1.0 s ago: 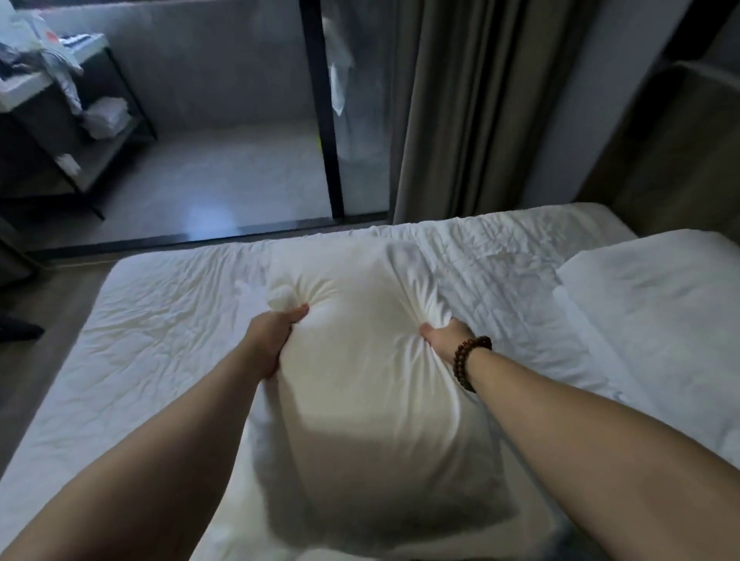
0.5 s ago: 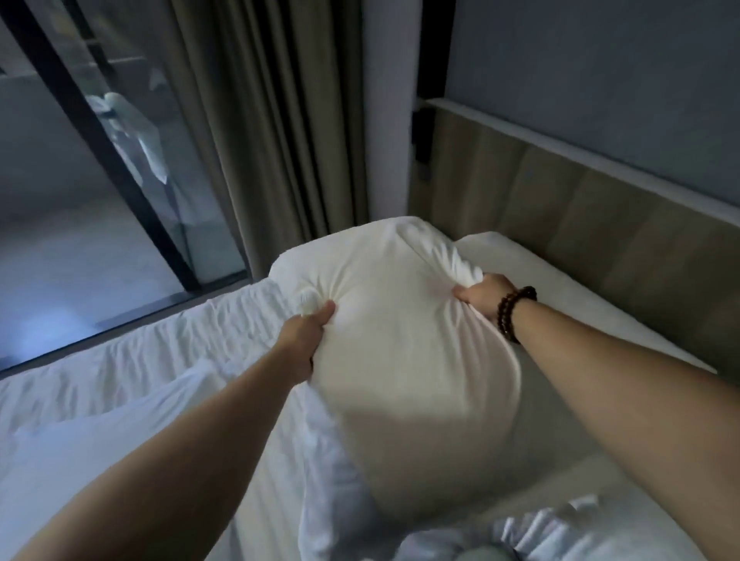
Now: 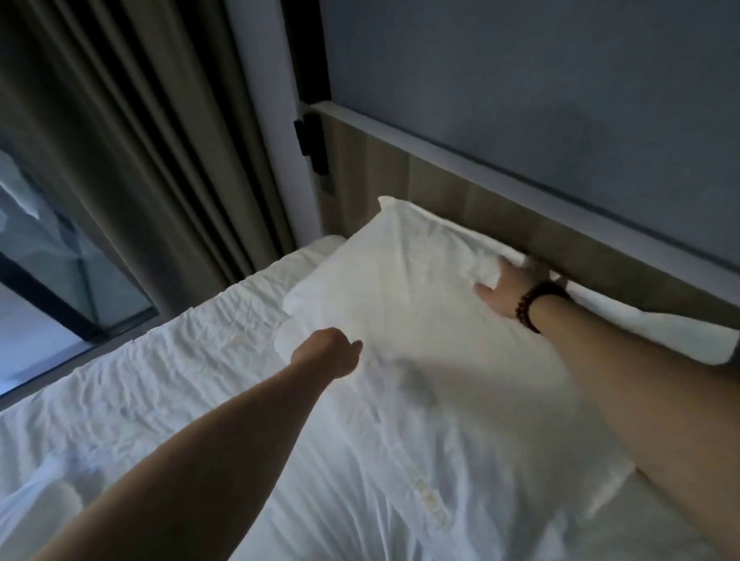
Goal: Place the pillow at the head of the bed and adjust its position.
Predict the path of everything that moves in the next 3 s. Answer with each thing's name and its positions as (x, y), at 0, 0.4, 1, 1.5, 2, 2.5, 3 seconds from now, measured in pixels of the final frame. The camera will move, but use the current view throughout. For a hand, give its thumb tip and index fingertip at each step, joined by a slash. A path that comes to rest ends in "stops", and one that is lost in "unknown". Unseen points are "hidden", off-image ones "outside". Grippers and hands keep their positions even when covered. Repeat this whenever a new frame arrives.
white pillow: (462, 364) (476, 341) (144, 457) stops
white pillow: (35, 515) (35, 515) (35, 515) (35, 515) outside outside (165, 467)
left hand: (359, 334)/(338, 353) (402, 336)/(383, 310) (169, 463)/(155, 455) outside outside outside outside/(31, 457)
right hand: (471, 282)/(502, 258) (454, 334)/(487, 315) (260, 412)/(283, 433) outside outside outside (211, 314)/(227, 314)

